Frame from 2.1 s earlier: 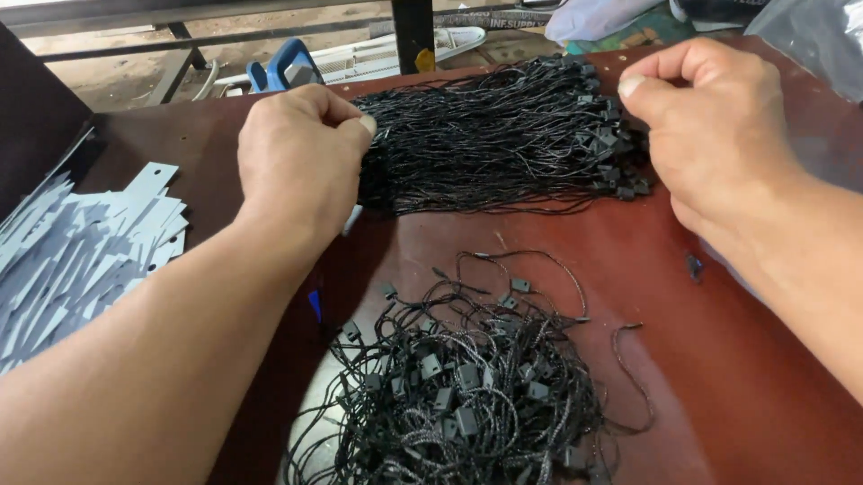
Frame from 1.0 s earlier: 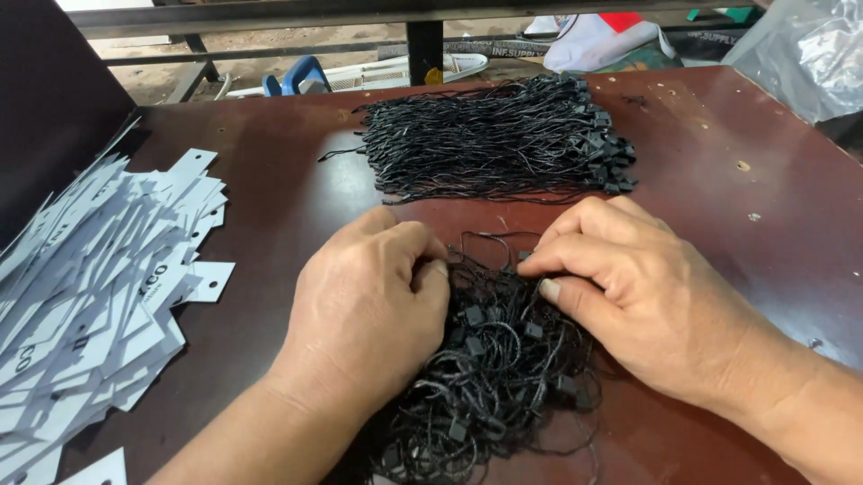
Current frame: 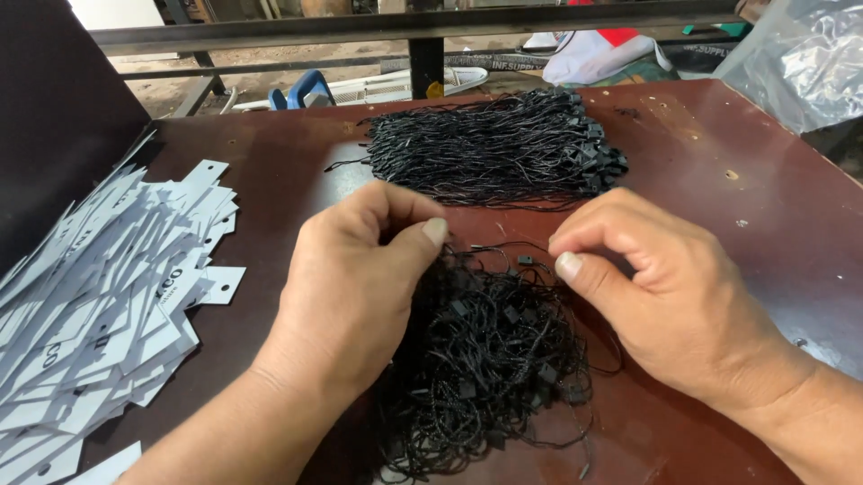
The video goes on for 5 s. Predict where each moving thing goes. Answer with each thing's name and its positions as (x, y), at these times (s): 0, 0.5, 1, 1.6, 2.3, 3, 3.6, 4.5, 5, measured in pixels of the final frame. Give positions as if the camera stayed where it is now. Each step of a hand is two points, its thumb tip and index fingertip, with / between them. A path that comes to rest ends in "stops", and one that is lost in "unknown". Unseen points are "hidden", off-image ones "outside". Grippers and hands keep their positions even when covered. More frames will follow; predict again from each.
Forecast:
tangled pile of black tag strings: (479, 357) (481, 361) (481, 361) (498, 354) (481, 374) stops
black tag string: hidden hidden hidden (528, 282) (574, 222) (569, 214) (606, 198) (513, 161) (506, 137)
left hand: (438, 224)/(443, 236) (482, 219)/(473, 203) (451, 231)/(473, 218) (445, 285)/(450, 293) (613, 227)/(587, 248) (597, 237)/(576, 219) (569, 231)/(559, 263) (392, 167)/(386, 191) (405, 142)/(403, 156)
right hand: (562, 259)/(560, 262) (491, 249)/(481, 222) (552, 194)/(545, 212) (536, 264)/(526, 268) (581, 177)/(573, 163) (579, 178)/(563, 169) (640, 148)/(630, 140) (637, 145)/(633, 148) (611, 122)/(606, 119)

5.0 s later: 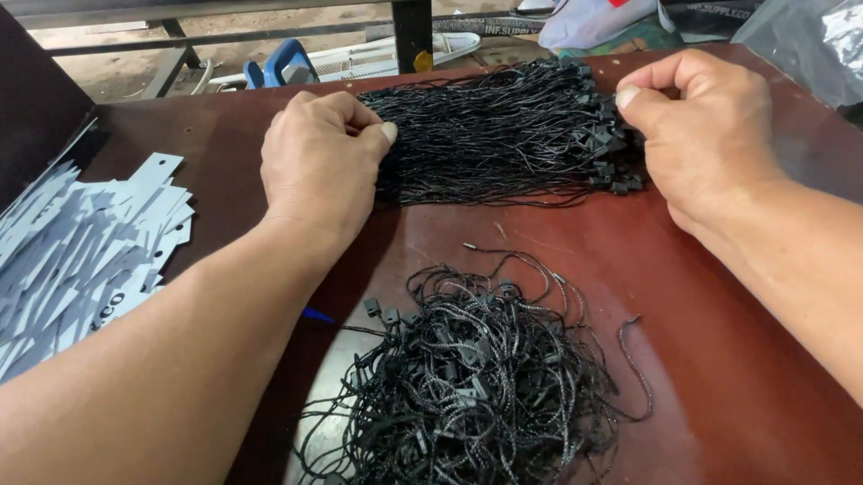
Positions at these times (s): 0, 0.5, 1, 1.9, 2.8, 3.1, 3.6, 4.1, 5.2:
tangled pile of black tag strings: (465, 384) (465, 384) (479, 378) (484, 367) (489, 371) (477, 383) stops
black tag string: hidden hidden hidden (560, 303) (542, 260) (580, 228) (568, 235) (549, 232) (525, 204)
left hand: (385, 127)/(382, 144) (366, 139)/(370, 141) (416, 269)/(406, 290) (428, 289)/(426, 304) (417, 268)/(420, 276) (597, 272)/(595, 273) (509, 237)/(532, 270) (505, 231)/(534, 239) (382, 205)/(378, 232)
right hand: (628, 98)/(623, 94) (624, 152)/(607, 140) (575, 308)/(580, 325) (586, 308)/(575, 310) (575, 221)/(567, 209) (611, 164)/(607, 163) (661, 181)/(598, 216) (587, 202)/(593, 217) (692, 198)/(656, 186)

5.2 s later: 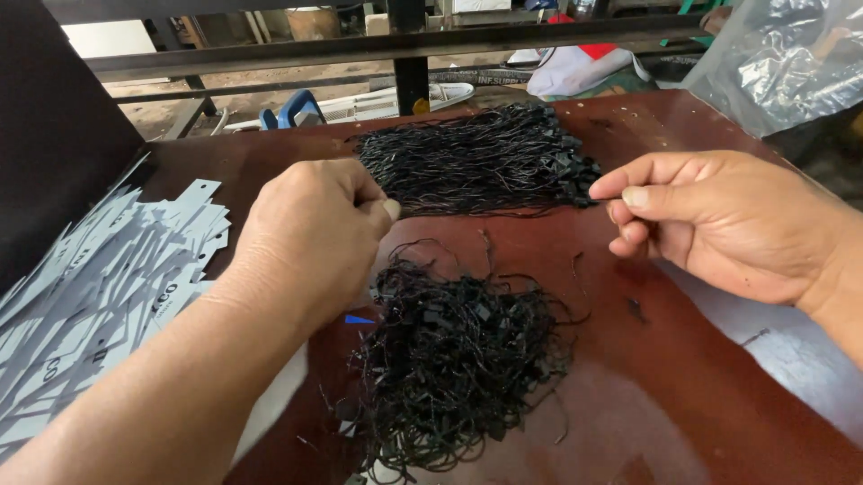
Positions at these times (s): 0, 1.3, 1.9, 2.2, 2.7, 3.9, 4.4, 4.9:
tangled pile of black tag strings: (458, 361) (458, 361) (493, 367) (465, 363) (458, 361) stops
black tag string: (496, 207) (481, 135) hidden hidden hidden hidden hidden hidden
black tag string: hidden hidden hidden hidden (491, 244) (556, 180) (532, 171) (491, 147)
left hand: (386, 207)/(382, 228) (371, 146)/(374, 162) (468, 286)/(451, 287) (415, 236)/(417, 265) (479, 240)/(474, 254) (582, 230)/(576, 190) (413, 200)/(421, 241) (380, 162)/(374, 192)
right hand: (626, 203)/(600, 195) (591, 116)/(582, 108) (581, 268)/(588, 282) (566, 314)/(545, 278) (497, 243)/(482, 220) (571, 129)/(569, 131) (649, 137)/(659, 104) (597, 130)/(608, 120)

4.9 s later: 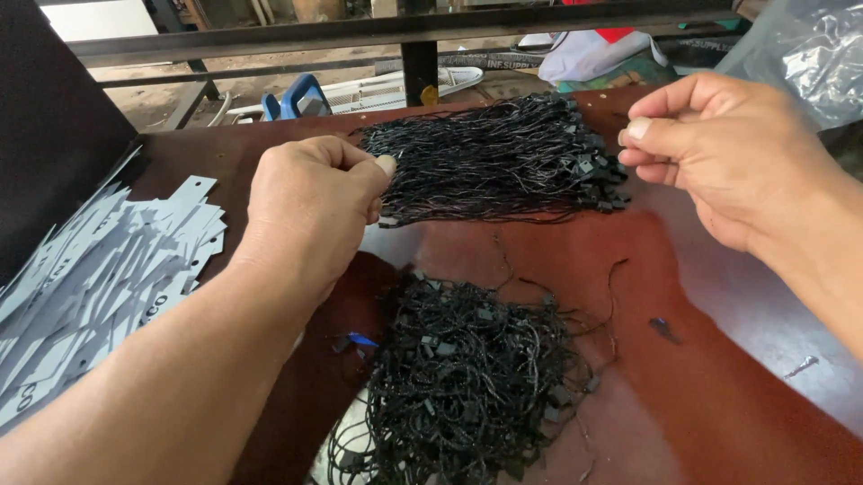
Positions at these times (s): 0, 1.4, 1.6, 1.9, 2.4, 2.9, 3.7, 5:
tangled pile of black tag strings: (465, 380) (465, 380) (465, 380) (465, 380) (465, 380) (465, 380) (482, 374) (469, 391)
black tag string: (510, 148) (481, 90) (481, 128) (495, 143) (486, 130) hidden hidden hidden
black tag string: hidden hidden hidden hidden hidden hidden (578, 340) (636, 285)
left hand: (386, 166)/(379, 201) (364, 40)/(353, 56) (365, 110)/(359, 136) (379, 162)/(379, 177) (379, 146)/(384, 163) (359, 158)/(351, 143) (452, 288)/(437, 313) (638, 304)/(646, 263)
right hand: (628, 129)/(642, 117) (600, 154)/(583, 177) (613, 153)/(598, 161) (604, 123)/(611, 122) (590, 108)/(586, 101) (627, 145)/(614, 112) (584, 300)/(592, 318) (656, 280)/(630, 269)

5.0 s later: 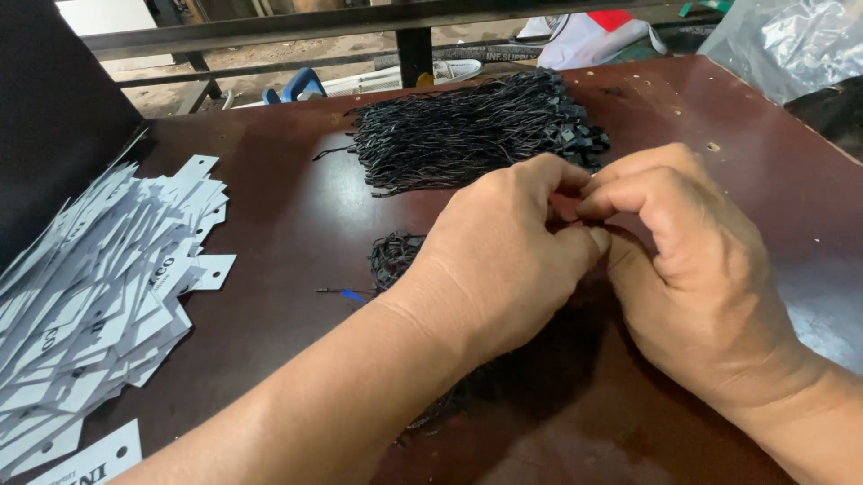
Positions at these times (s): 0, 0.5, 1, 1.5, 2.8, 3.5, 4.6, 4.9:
tangled pile of black tag strings: (452, 344) (452, 344) (452, 344) (452, 344) (472, 333) (460, 337) (492, 314) (492, 316)
black tag string: (593, 226) (575, 206) (512, 182) (486, 109) hidden hidden hidden hidden
left hand: (592, 239)/(605, 209) (549, 243)/(523, 280) (363, 209)/(353, 229) (362, 127)/(363, 146) (433, 232)/(427, 247) (431, 224)/(427, 240) (480, 262)/(495, 261) (476, 263)/(483, 260)
right hand: (612, 221)/(586, 211) (653, 177)/(643, 175) (652, 173)/(655, 161) (605, 95)/(608, 88) (531, 242)/(526, 259) (525, 295)/(535, 297) (564, 226)/(570, 226) (562, 230)/(550, 224)

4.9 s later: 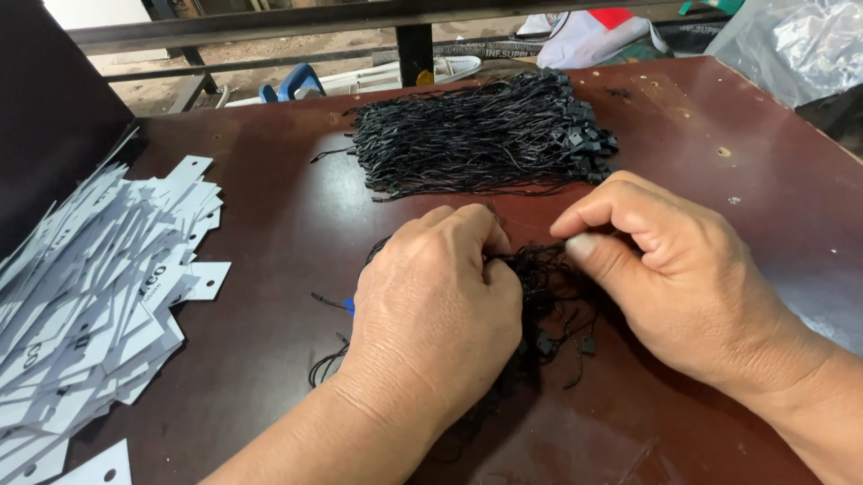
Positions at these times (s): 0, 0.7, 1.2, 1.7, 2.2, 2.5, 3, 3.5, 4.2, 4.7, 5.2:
tangled pile of black tag strings: (499, 330) (470, 330) (447, 341) (447, 341) (447, 341) (447, 341) (447, 341) (447, 341) (441, 340) (439, 315) (455, 287)
black tag string: (546, 251) (535, 232) (563, 256) (541, 252) (540, 250) (542, 253) (544, 249) (553, 196) (545, 95) (590, 26) (580, 61)
left hand: (483, 275)/(490, 272) (491, 232)/(463, 227) (559, 248)/(538, 240) (301, 170)/(292, 156) (316, 183)/(347, 162) (325, 196)/(311, 166) (356, 183)/(376, 178) (563, 179)/(552, 159) (550, 34)/(526, 94) (500, 107)/(491, 135) (496, 112)/(480, 158)
right hand: (574, 242)/(561, 235) (595, 230)/(585, 231) (555, 260)/(554, 240) (560, 252)/(564, 250) (565, 253)/(564, 248) (566, 257)/(565, 252) (569, 254)/(568, 252) (546, 166)/(517, 148) (526, 78)/(506, 119) outside (676, 89)/(633, 98)

